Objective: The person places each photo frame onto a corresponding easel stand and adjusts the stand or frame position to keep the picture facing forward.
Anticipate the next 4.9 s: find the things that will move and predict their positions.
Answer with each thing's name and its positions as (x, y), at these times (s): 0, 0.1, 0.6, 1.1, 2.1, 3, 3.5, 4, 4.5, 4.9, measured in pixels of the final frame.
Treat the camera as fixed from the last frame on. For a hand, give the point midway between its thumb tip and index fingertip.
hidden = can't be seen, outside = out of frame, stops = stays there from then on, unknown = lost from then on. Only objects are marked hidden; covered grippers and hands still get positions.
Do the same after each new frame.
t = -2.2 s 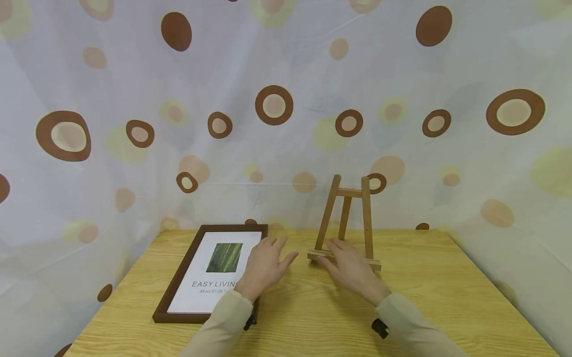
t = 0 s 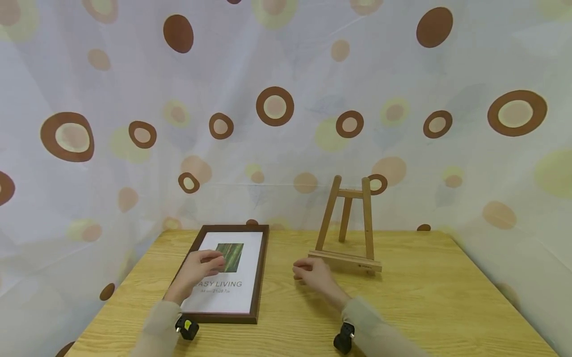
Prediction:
brown photo frame with green print: (220, 270) (220, 270) (220, 270) (220, 270) (219, 271) (219, 270) (219, 267) (220, 256) (224, 249) (230, 241)
left hand: (232, 254) (230, 254) (200, 256) (183, 259) (186, 278) (188, 279) (186, 281) (188, 272) (190, 267) (194, 260)
right hand: (300, 262) (299, 263) (291, 268) (279, 274) (269, 279) (267, 282) (269, 281) (268, 272) (275, 270) (280, 264)

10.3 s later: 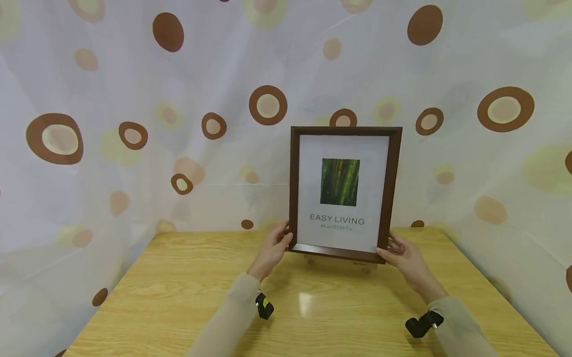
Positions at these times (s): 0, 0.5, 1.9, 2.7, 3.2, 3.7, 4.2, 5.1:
brown photo frame with green print: (341, 193) (344, 193) (345, 196) (345, 195) (340, 196) (335, 196) (327, 197) (311, 196)
small wooden easel stand: (341, 262) (341, 262) (341, 262) (340, 259) (336, 260) (332, 261) (325, 262) (311, 259)
left hand: (297, 224) (301, 223) (308, 236) (308, 236) (305, 240) (302, 240) (294, 242) (280, 240)
right hand: (385, 236) (388, 236) (383, 237) (381, 241) (377, 241) (375, 240) (367, 240) (350, 238)

